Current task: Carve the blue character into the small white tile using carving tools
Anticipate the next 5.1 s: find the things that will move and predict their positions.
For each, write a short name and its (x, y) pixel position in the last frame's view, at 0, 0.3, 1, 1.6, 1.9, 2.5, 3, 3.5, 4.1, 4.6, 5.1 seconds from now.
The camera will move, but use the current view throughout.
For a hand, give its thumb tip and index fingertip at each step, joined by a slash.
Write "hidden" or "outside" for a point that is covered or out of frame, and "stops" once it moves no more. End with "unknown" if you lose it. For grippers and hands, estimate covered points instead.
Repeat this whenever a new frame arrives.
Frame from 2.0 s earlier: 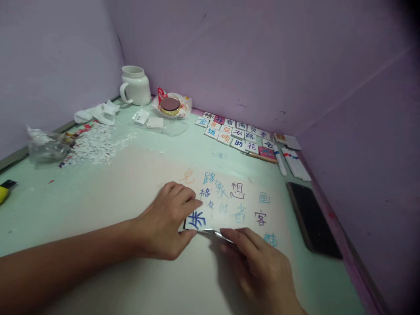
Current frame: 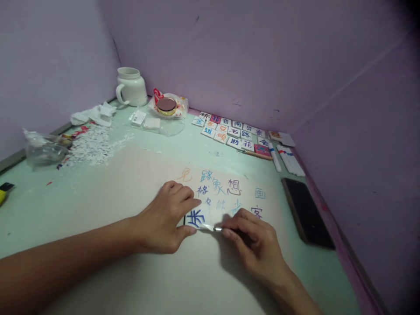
silver craft knife: (227, 231) (228, 233) (223, 227) (223, 231) (224, 232) (246, 221) (243, 208) (249, 207) stops
wooden-handled carving chisel: (256, 155) (256, 155) (256, 155) (256, 155) (256, 155) (256, 155) (256, 155) (256, 153) (250, 192) (239, 238) (236, 242)
left hand: (194, 226)/(201, 210) (194, 226)/(202, 207) (194, 229)/(201, 208) (195, 228)/(201, 208) (196, 229)/(202, 209) (189, 227)/(209, 204) (191, 231)/(208, 208) unknown
right hand: (226, 227)/(219, 230) (229, 230)/(221, 229) (231, 228)/(221, 230) (225, 229)/(218, 232) (224, 229)/(218, 237) (241, 216)/(238, 219) (240, 207)/(236, 203) (273, 151)/(275, 146) (250, 189)/(251, 183) (240, 240)/(238, 223) (238, 248)/(226, 235)

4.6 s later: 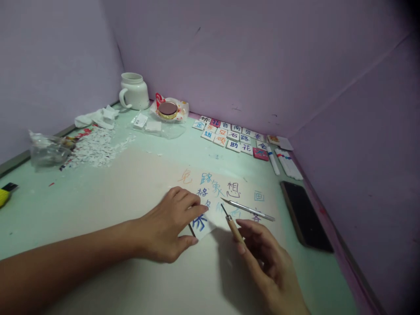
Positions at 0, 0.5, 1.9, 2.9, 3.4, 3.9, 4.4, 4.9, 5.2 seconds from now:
wooden-handled carving chisel: (239, 239) (236, 244) (228, 246) (235, 244) (226, 248) (220, 247) (220, 244) (221, 236) (221, 234)
left hand: (192, 235)/(209, 214) (198, 234)/(204, 211) (199, 238)/(207, 216) (200, 239)/(205, 209) (198, 240)/(204, 215) (199, 243)/(201, 219) (200, 242)/(202, 221) stops
right hand: (239, 241)/(237, 224) (237, 249)/(226, 237) (230, 246)/(217, 240) (238, 249)/(226, 237) (236, 253)/(221, 242) (233, 253)/(218, 241) (230, 247)/(216, 238) (233, 236)/(214, 233) (232, 235)/(215, 235)

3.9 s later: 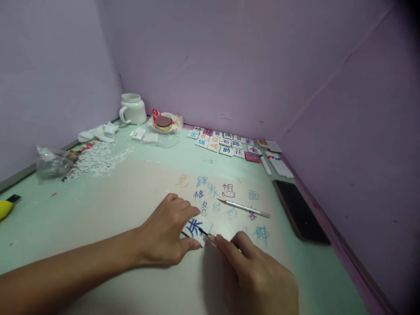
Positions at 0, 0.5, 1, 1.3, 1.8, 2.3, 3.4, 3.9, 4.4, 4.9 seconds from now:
wooden-handled carving chisel: (217, 242) (217, 240) (217, 232) (217, 230) (221, 232) (219, 237) (232, 232) (221, 236) stops
left hand: (198, 243)/(199, 220) (198, 242)/(200, 222) (198, 242)/(201, 222) (196, 243)/(200, 223) (197, 244)/(202, 221) (197, 243)/(203, 221) (197, 241)/(197, 216) (191, 238)/(197, 221) (189, 240)/(198, 223) (189, 240)/(197, 224)
right hand: (229, 246)/(215, 239) (227, 242)/(213, 237) (228, 230)/(211, 230) (228, 230)/(212, 231) (236, 234)/(220, 232) (231, 240)/(216, 238) (238, 232)/(223, 227) (229, 237)/(217, 234) (227, 232)/(213, 232) (221, 232)/(211, 232)

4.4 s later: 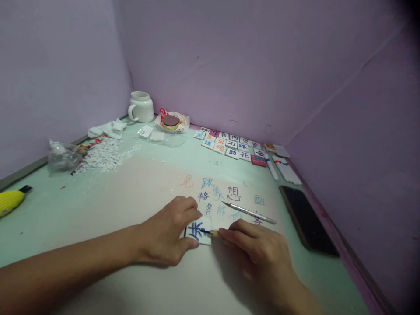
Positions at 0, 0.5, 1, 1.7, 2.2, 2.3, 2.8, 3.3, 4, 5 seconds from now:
small white tile with blue character: (198, 231) (197, 231) (198, 232) (211, 233) (197, 229) stops
wooden-handled carving chisel: (224, 234) (225, 236) (235, 228) (247, 218) (239, 235) (238, 237) (230, 245) (233, 249) (227, 249) (222, 246)
left hand: (193, 241)/(202, 225) (192, 242)/(201, 225) (193, 239)/(202, 224) (193, 236)/(216, 232) (195, 242)/(204, 218) (194, 241)/(203, 219) (192, 240)/(201, 222) (195, 240)/(200, 223) (195, 245)/(197, 224) (193, 246)/(196, 227)
right hand: (233, 236)/(217, 234) (225, 235)/(215, 235) (231, 225)/(226, 224) (245, 219)/(241, 215) (241, 236)/(234, 234) (240, 240)/(233, 238) (234, 245)/(225, 245) (235, 250)/(226, 250) (232, 248)/(224, 247) (225, 246)/(218, 244)

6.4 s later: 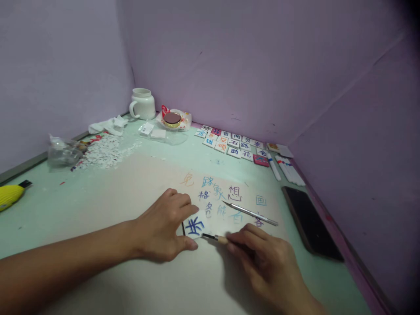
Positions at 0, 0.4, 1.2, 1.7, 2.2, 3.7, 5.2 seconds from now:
silver craft knife: (251, 213) (251, 213) (251, 213) (251, 213) (251, 213) (264, 208) (259, 247)
wooden-handled carving chisel: (230, 242) (233, 238) (236, 237) (234, 240) (249, 220) (256, 209) (249, 213)
left hand: (194, 245)/(197, 219) (197, 251)/(200, 216) (203, 252)/(199, 215) (190, 238)/(208, 211) (189, 231)/(205, 217) stops
right hand: (234, 242)/(224, 240) (235, 240)/(228, 235) (235, 237)/(233, 226) (237, 243)/(226, 233) (250, 217)/(245, 215) (253, 205)/(253, 205) (223, 235)/(224, 235)

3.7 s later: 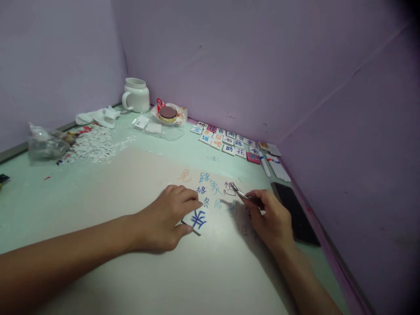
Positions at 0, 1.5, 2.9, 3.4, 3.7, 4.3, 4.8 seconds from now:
silver craft knife: (257, 202) (255, 236) (245, 233) (246, 229) (246, 229) (241, 226) (241, 225)
right hand: (247, 199)/(247, 199) (221, 228)/(222, 227) (218, 225)/(213, 227) (218, 224)/(214, 225) (217, 227)/(210, 228) (213, 225)/(207, 229) (213, 222)/(211, 231)

